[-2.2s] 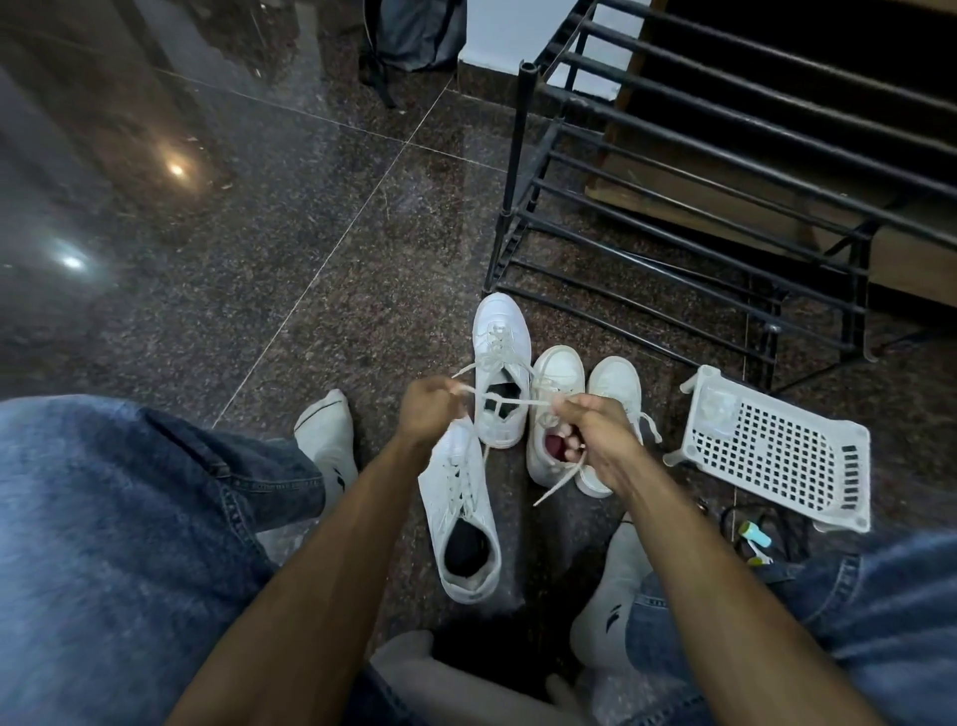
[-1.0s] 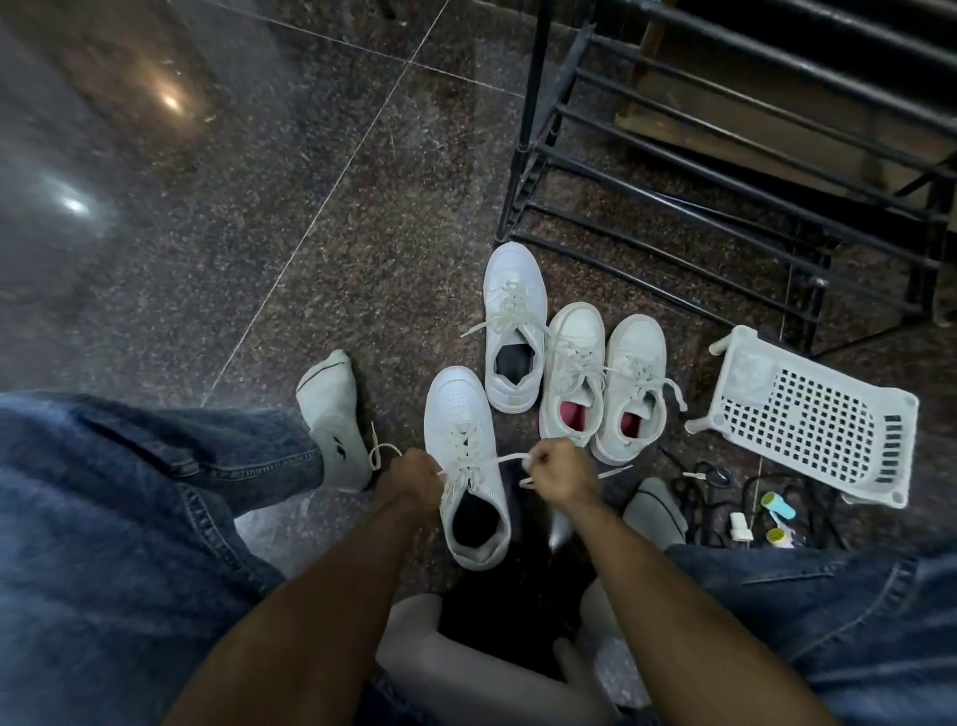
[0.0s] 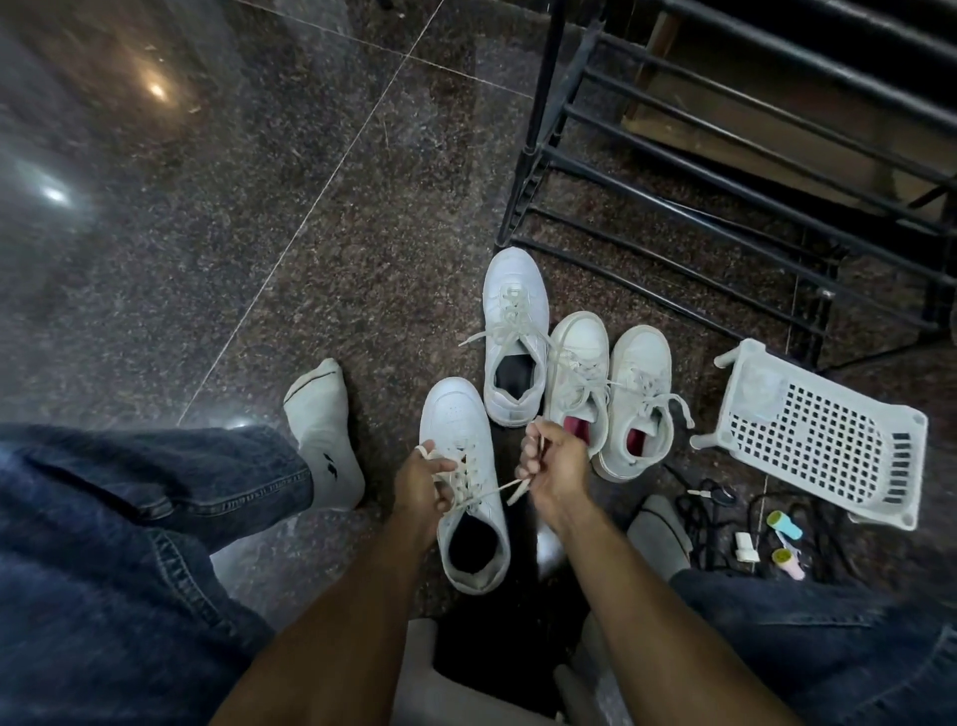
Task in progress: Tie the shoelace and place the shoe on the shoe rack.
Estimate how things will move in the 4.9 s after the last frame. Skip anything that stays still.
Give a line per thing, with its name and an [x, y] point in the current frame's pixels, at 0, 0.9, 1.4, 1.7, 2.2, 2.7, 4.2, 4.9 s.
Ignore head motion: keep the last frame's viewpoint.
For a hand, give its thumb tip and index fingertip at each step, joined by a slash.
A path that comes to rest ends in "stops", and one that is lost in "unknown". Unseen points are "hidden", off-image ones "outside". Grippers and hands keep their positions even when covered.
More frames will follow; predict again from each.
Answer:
left hand: [445, 468]/[439, 445] [482, 470]/[490, 483] [473, 473]/[487, 475] [475, 470]/[492, 471] [483, 508]/[477, 514] [472, 501]/[469, 502] [435, 494]/[425, 501] [493, 586]/[475, 553]
right hand: [530, 431]/[527, 436] [491, 485]/[488, 478] [509, 520]/[480, 499] [462, 499]/[460, 509] [471, 492]/[475, 505] [477, 495]/[464, 497] [533, 506]/[524, 491] [517, 436]/[512, 387]

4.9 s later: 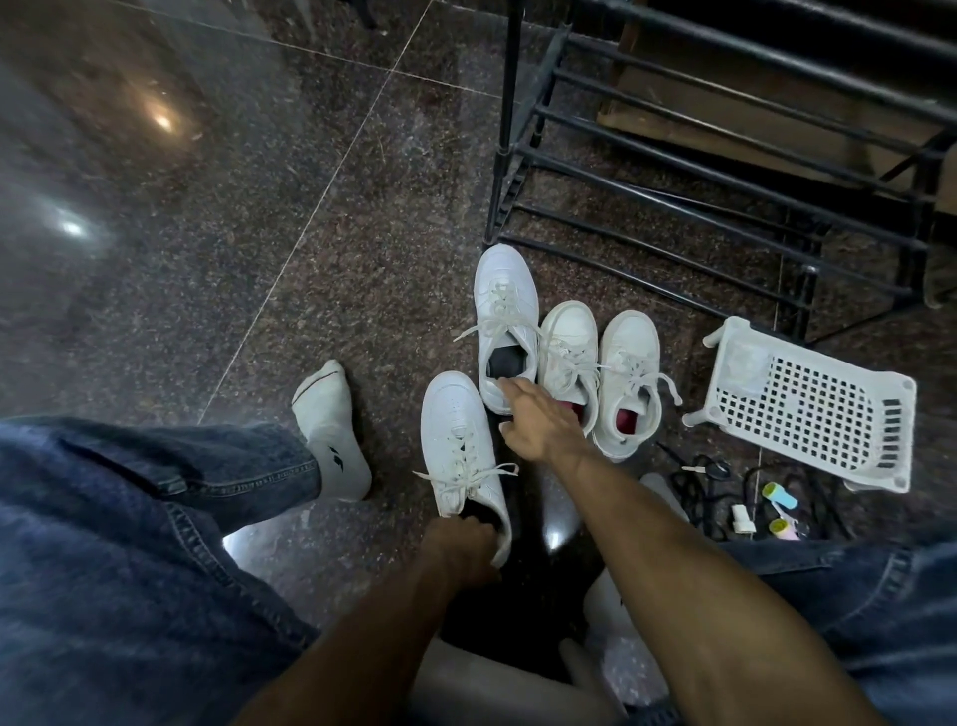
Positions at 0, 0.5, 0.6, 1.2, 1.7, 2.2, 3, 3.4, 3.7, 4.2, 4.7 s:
white sneaker with beige heel stripe: [464, 469] [453, 462] [452, 461] [452, 367] [583, 100] outside outside outside stops
white sneaker with beige heel stripe: [507, 329] [498, 366] [496, 372] [543, 365] [897, 88] outside outside outside stops
small white sneaker with pink trim: [568, 367] [568, 367] [568, 367] [568, 367] [568, 367] [568, 367] [568, 367] [568, 367] [570, 374] [568, 376] [637, 379]
small white sneaker with pink trim: [628, 383] [628, 383] [628, 383] [628, 383] [628, 383] [628, 383] [628, 383] [628, 383] [629, 382] [632, 383] [729, 375]
left hand: [494, 562]/[476, 534] [471, 553]/[462, 529] [473, 552]/[465, 530] [464, 384]/[445, 363] outside outside outside [585, 258]/[609, 223] [572, 449]/[587, 422] [565, 430]/[575, 414] [671, 364]/[653, 356]
right hand: [508, 420]/[502, 375] [519, 453]/[510, 430] [519, 470]/[508, 437] [559, 347]/[531, 340] outside outside outside [672, 281]/[668, 260] [618, 434]/[622, 415] [623, 428]/[629, 413] [727, 356]/[765, 356]

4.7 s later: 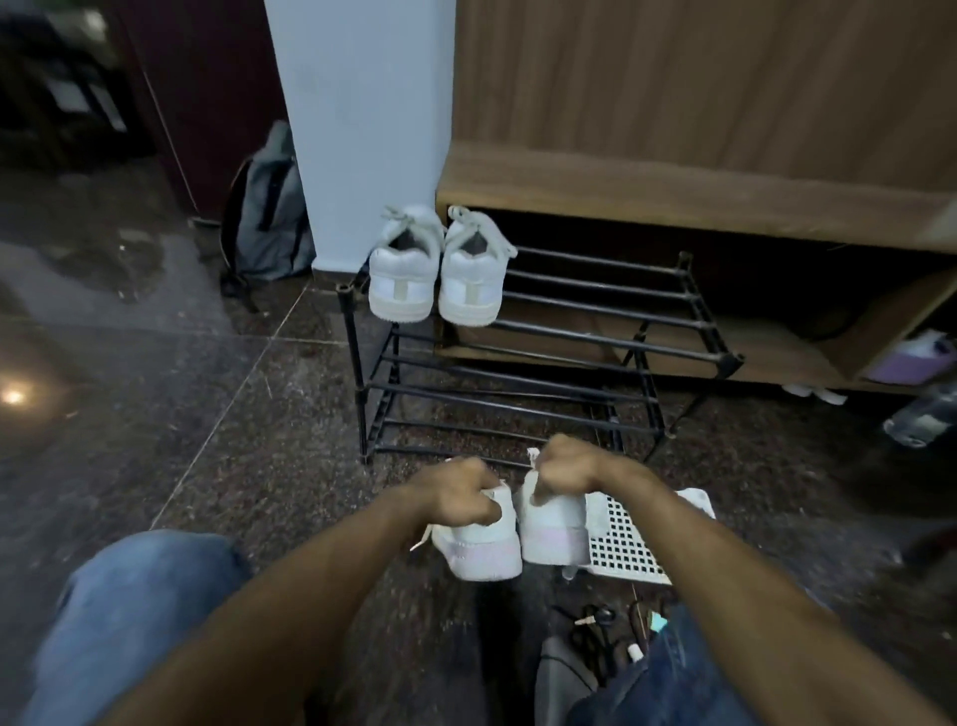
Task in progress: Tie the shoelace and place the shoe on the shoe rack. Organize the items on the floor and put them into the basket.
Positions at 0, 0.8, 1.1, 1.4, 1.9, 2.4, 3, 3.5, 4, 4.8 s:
small white sneaker with pink trim: [477, 536] [604, 225] [569, 260] [561, 267] [570, 285] stops
small white sneaker with pink trim: [553, 516] [640, 257] [609, 287] [608, 284] [628, 291] stops
left hand: [490, 516]/[481, 514] [579, 265]/[578, 265] [555, 285]/[558, 287] [554, 287]/[563, 280] [563, 352]/[578, 296] [621, 462]/[628, 418] [592, 575]/[599, 544] [563, 653]/[558, 643] [558, 661]/[557, 651] [559, 670]/[561, 667]
right hand: [534, 501]/[552, 495] [645, 262]/[650, 254] [607, 293]/[614, 286] [605, 293]/[609, 277] [631, 358]/[635, 314] [655, 420]/[652, 399] [633, 550]/[633, 543] [625, 695]/[630, 669] [606, 705]/[609, 707] [608, 678]/[604, 680]

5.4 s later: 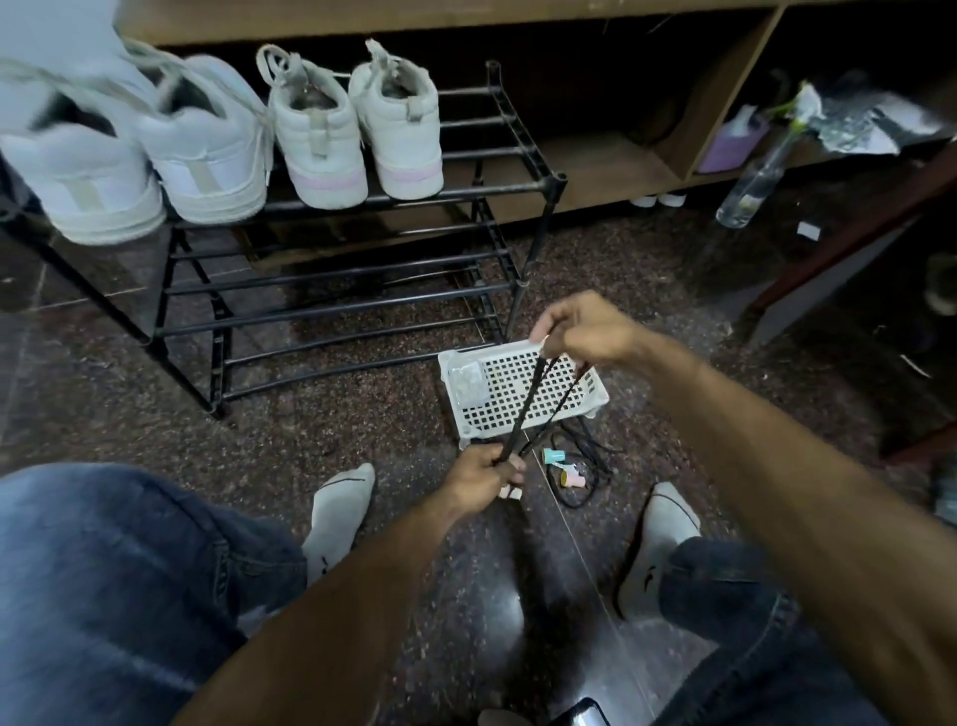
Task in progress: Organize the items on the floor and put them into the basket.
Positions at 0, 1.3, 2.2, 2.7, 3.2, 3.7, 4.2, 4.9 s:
black shoelace: [538, 374] [542, 244] [584, 209] [583, 241] [551, 263] [553, 263] [548, 268] [510, 287]
left hand: [511, 466]/[524, 473] [539, 286]/[530, 231] [590, 172]/[606, 130] [622, 115]/[648, 63] [377, 273]/[386, 263] [465, 375]/[473, 370] [495, 400]/[505, 370] [473, 251]/[495, 285]
right hand: [549, 353]/[539, 348] [559, 227]/[546, 212] [578, 261]/[580, 266] [539, 314]/[531, 302] [616, 257]/[625, 261] [600, 194]/[598, 196] [585, 185]/[590, 187] [589, 255]/[593, 260]

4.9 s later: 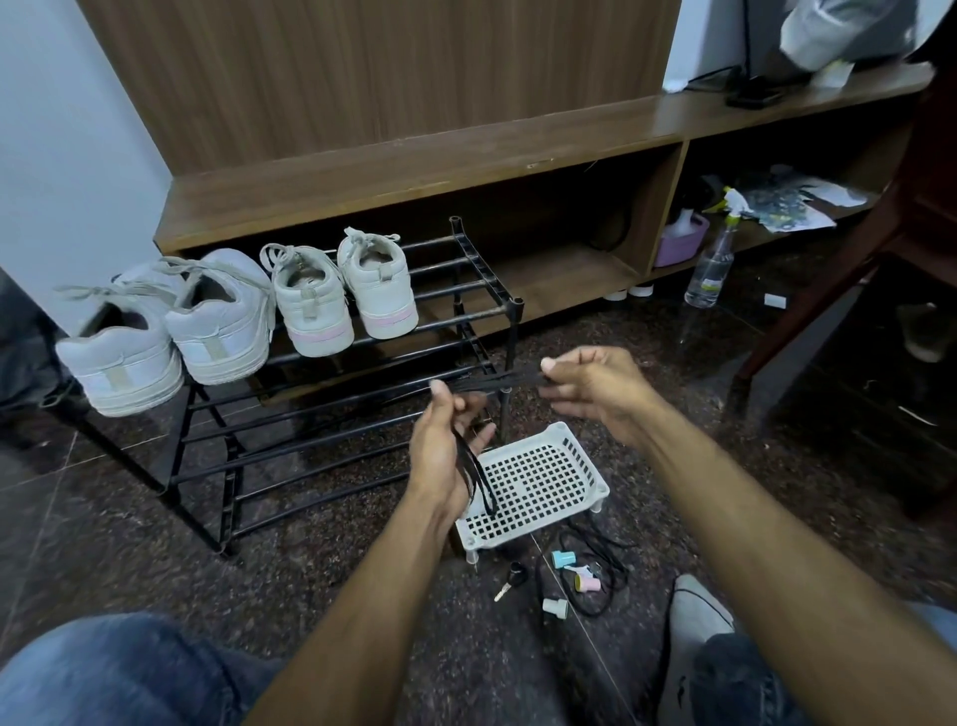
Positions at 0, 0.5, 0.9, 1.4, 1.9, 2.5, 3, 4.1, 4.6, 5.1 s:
black shoelace: [478, 404] [451, 437] [472, 452] [527, 471] [555, 455] [563, 468] stops
black shoelace: [592, 561] [592, 561] [592, 561] [592, 561] [592, 561] [592, 561] [578, 551] [537, 454] [571, 462] [531, 464]
left hand: [440, 380]/[461, 406] [419, 391]/[437, 384] [460, 413]/[473, 406] [472, 477]/[480, 477] [459, 505]/[452, 502] [454, 573]/[457, 573] [469, 609]/[478, 605] [555, 501]/[559, 482] [524, 500]/[529, 522] [527, 441]/[522, 447]
right hand: [541, 369]/[546, 372] [476, 412]/[469, 406] [459, 435]/[459, 422] [521, 470]/[521, 481] [545, 489]/[549, 470] [585, 618]/[587, 598] [572, 595]/[578, 595] [535, 391]/[542, 398] [627, 384]/[624, 390] [529, 455]/[535, 457]

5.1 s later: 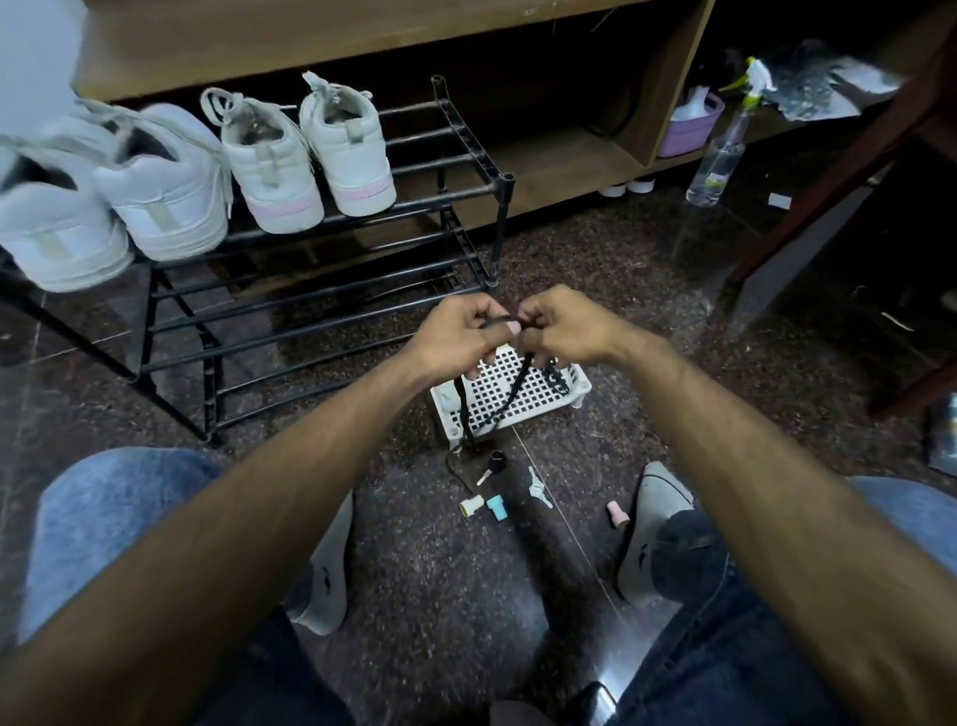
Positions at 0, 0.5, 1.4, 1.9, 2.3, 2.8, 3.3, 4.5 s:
black shoelace: [516, 352] [523, 301] [540, 319] [581, 314] [532, 301] [512, 305] [511, 261] [471, 325]
left hand: [513, 326]/[507, 333] [460, 299]/[460, 304] [501, 261]/[514, 278] [356, 300]/[374, 302] [400, 356]/[407, 355] [497, 273]/[508, 284] [429, 172]/[448, 179] [460, 315]/[469, 300]
right hand: [514, 341]/[520, 343] [563, 298]/[576, 303] [518, 251]/[520, 255] [573, 252]/[576, 258] [532, 239]/[527, 234] [523, 256]/[514, 236] [526, 151]/[523, 114] [559, 252]/[560, 241]

